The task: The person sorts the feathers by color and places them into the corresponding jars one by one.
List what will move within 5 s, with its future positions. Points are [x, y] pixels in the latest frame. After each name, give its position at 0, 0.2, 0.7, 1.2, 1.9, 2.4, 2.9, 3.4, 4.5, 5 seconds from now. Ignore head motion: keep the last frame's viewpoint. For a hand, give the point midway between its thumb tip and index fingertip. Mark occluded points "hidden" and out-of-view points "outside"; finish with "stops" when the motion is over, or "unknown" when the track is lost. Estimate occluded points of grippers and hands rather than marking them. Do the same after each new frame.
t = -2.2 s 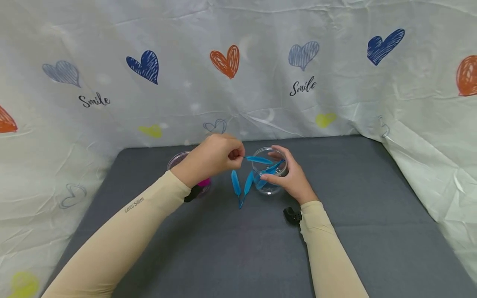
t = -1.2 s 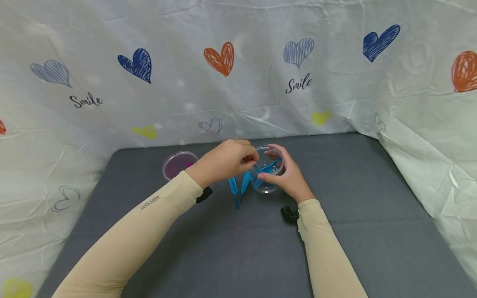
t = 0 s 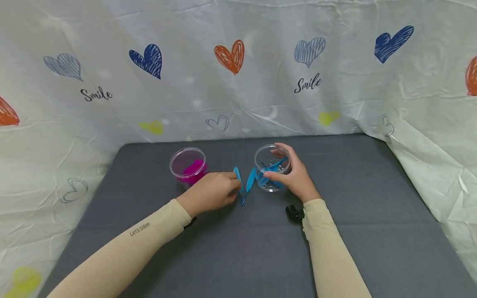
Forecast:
blue feather: [238, 179] [238, 179] [241, 176] [236, 176] [227, 175] [236, 177] [245, 161] [263, 148] [267, 161] hidden
left hand: [222, 193] [224, 195] [227, 196] [229, 195] [229, 196] [232, 178] [236, 148] [247, 135] [252, 148] [249, 149]

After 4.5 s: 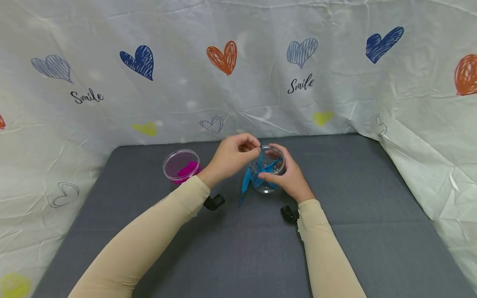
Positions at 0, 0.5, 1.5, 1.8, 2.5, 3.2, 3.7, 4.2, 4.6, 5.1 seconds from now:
blue feather: [246, 182] [246, 182] [246, 182] [246, 182] [246, 177] [237, 174] [238, 163] [239, 149] [248, 145] [259, 153]
left hand: [245, 149] [243, 150] [228, 190] [228, 196] [229, 197] [230, 197] [229, 181] [224, 144] [232, 137] [243, 140]

